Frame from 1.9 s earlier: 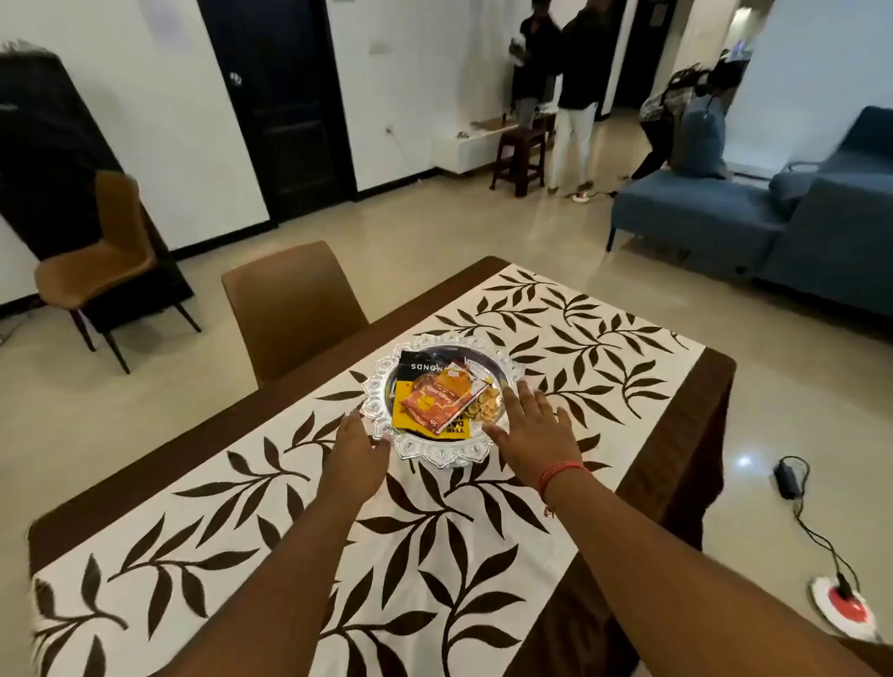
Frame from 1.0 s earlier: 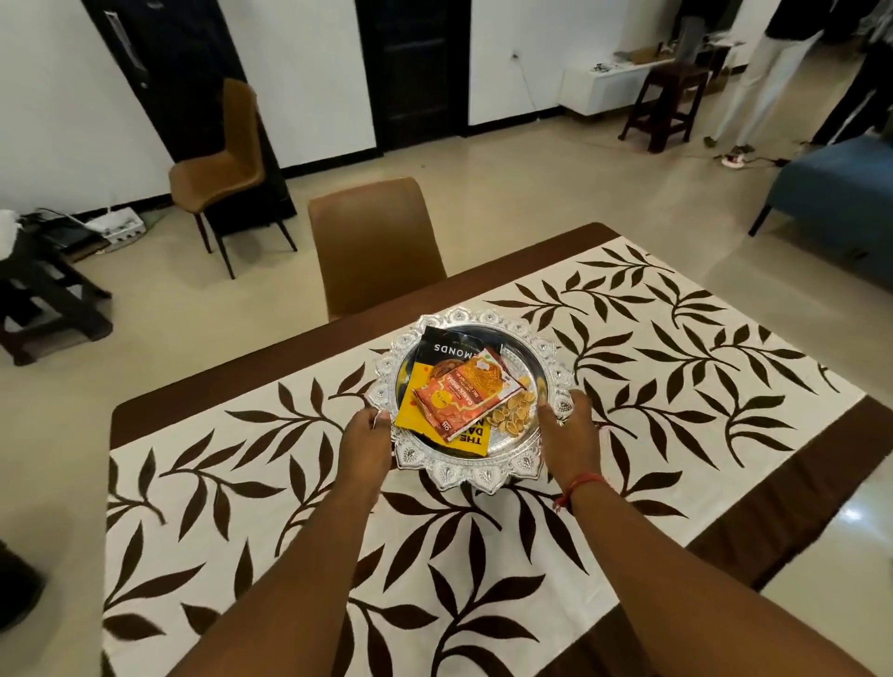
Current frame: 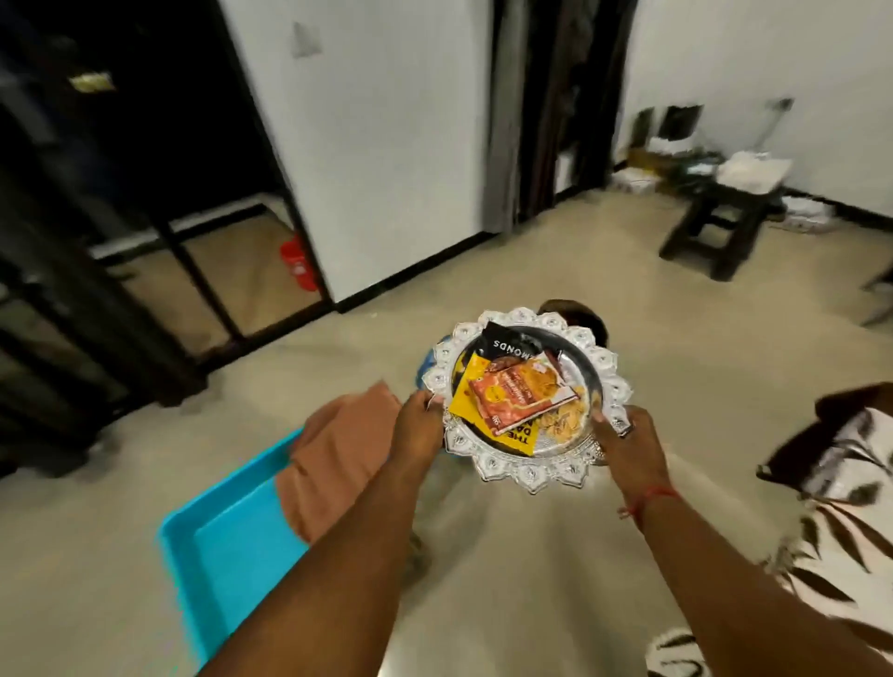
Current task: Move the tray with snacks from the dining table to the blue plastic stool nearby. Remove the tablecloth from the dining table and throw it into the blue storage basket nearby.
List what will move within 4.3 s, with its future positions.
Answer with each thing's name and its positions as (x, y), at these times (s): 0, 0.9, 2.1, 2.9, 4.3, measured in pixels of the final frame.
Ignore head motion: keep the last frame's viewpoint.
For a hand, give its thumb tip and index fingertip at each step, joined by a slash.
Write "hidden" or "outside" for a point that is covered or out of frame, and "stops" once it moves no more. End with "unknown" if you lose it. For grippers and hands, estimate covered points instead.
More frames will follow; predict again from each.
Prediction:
silver tray with snack packets: (526, 396) (174, 533) (155, 559) (155, 540) hidden
left hand: (438, 399)/(447, 407) (96, 613)/(113, 618) (116, 621)/(115, 631) (266, 482)/(252, 469) (705, 517)/(714, 476)
right hand: (592, 416)/(610, 410) (266, 506)/(273, 490) (241, 550)/(252, 530) (343, 465)/(362, 447) (763, 559)/(797, 560)

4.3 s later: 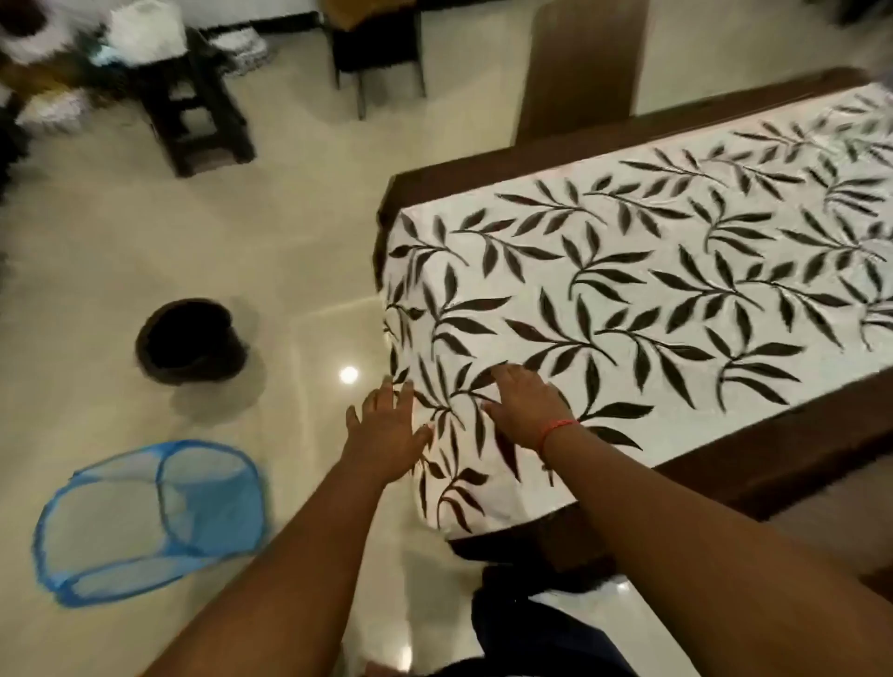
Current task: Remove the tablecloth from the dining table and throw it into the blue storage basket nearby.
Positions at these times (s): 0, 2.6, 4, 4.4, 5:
white and brown leaf-patterned tablecloth: (642, 307) (885, 123) (819, 52) (730, 112) (644, 170)
left hand: (431, 420)/(406, 375) outside (802, 33)/(837, 57) unknown
right hand: (481, 403)/(494, 373) (847, 171)/outside (860, 38)/(885, 7) unknown

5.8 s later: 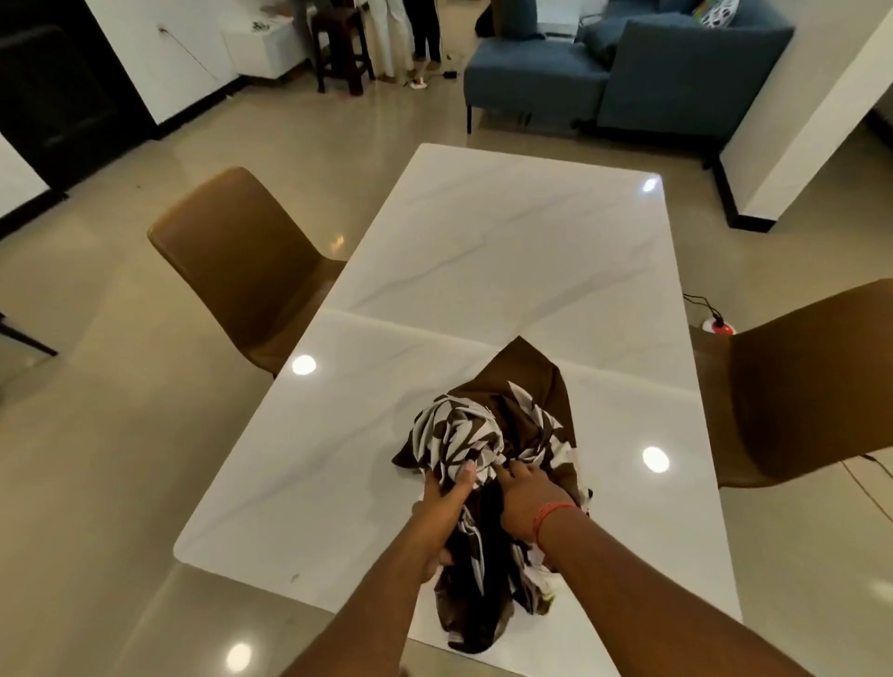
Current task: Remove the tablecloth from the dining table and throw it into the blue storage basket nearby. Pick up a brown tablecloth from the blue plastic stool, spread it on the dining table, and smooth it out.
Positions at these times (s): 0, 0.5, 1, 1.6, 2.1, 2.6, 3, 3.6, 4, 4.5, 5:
white and brown leaf-patterned tablecloth: (488, 475) (489, 485) (474, 535) outside outside outside outside stops
left hand: (480, 461)/(446, 459) (467, 498)/(433, 486) (423, 515)/(418, 517) outside outside outside outside unknown
right hand: (506, 509)/(498, 457) (541, 444)/(528, 388) (468, 500)/(445, 480) outside outside outside outside outside outside outside outside

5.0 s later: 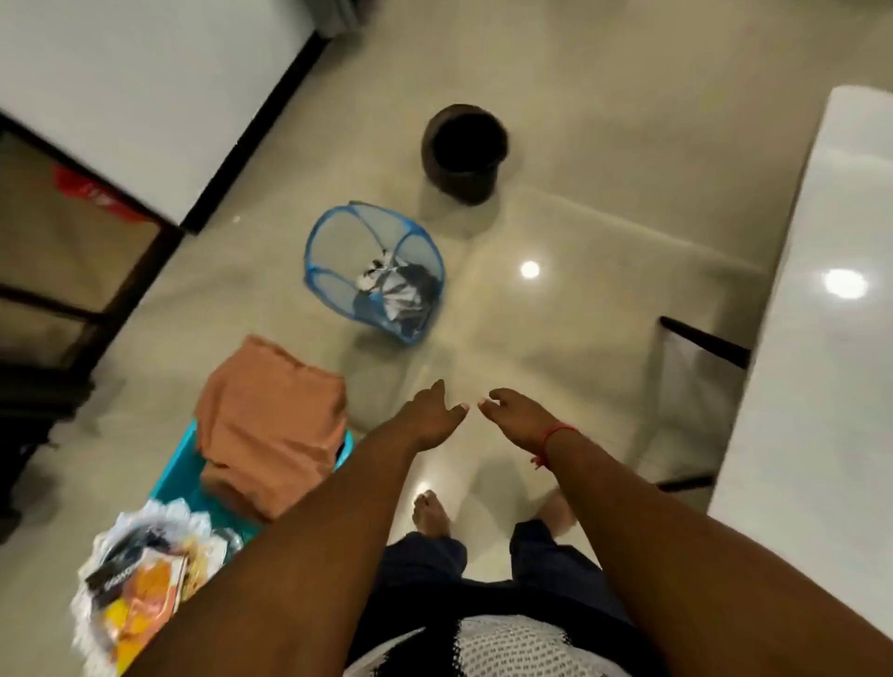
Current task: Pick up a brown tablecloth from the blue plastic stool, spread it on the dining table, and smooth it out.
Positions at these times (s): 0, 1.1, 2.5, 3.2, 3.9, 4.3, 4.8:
plain orange-brown tablecloth: (272, 426) (208, 450) outside outside outside outside outside
left hand: (467, 403)/(436, 380) (184, 480)/(215, 482) outside outside outside outside outside
right hand: (480, 394)/(491, 387) (164, 455)/(155, 435) outside outside outside unknown

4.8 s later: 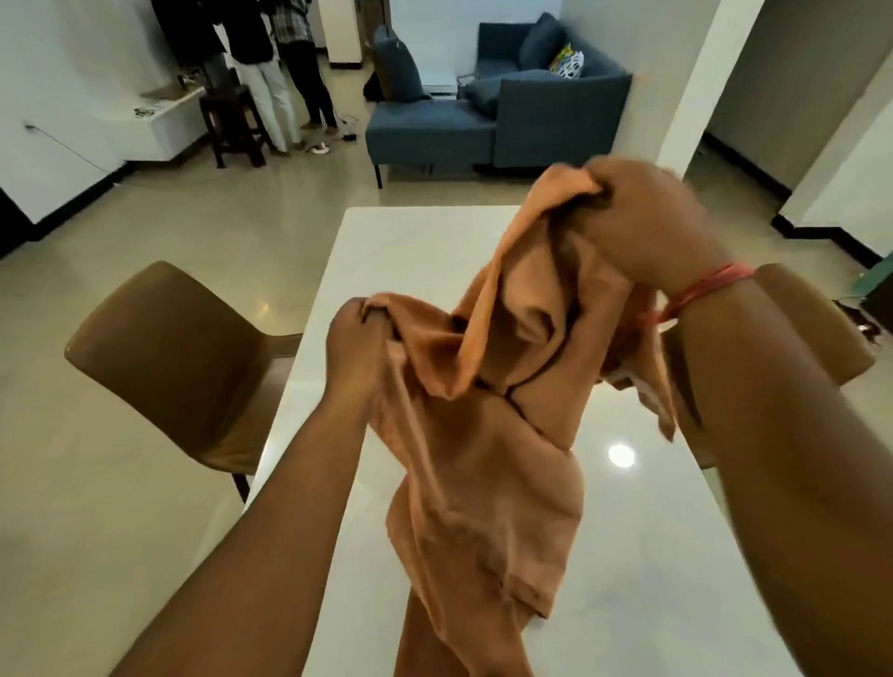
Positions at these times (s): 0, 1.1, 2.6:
plain orange-brown tablecloth: (495, 419) (465, 484) (466, 485)
left hand: (377, 309)/(394, 311) (505, 302)/(495, 273) (519, 346)/(507, 274)
right hand: (582, 187)/(578, 188) (479, 282)/(486, 254) (483, 307)/(474, 308)

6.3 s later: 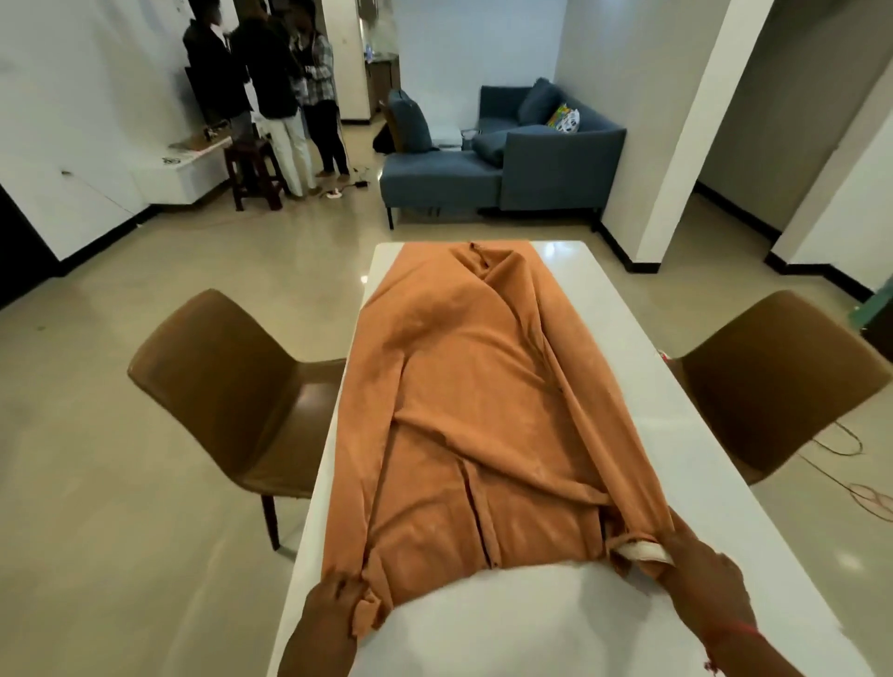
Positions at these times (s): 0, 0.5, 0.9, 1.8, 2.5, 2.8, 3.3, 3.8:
plain orange-brown tablecloth: (481, 405) (508, 464) (540, 471) (435, 501) (445, 480) (479, 490) (542, 471) (577, 437)
left hand: (355, 581)/(372, 579) outside outside outside (248, 650)/(253, 647) (393, 642)/(397, 629) outside/(674, 664) (799, 587)/(817, 608)
right hand: (650, 551)/(645, 528) (742, 664)/(745, 604) outside/(648, 615) outside outside outside outside/(816, 653) (838, 626)/(831, 635)

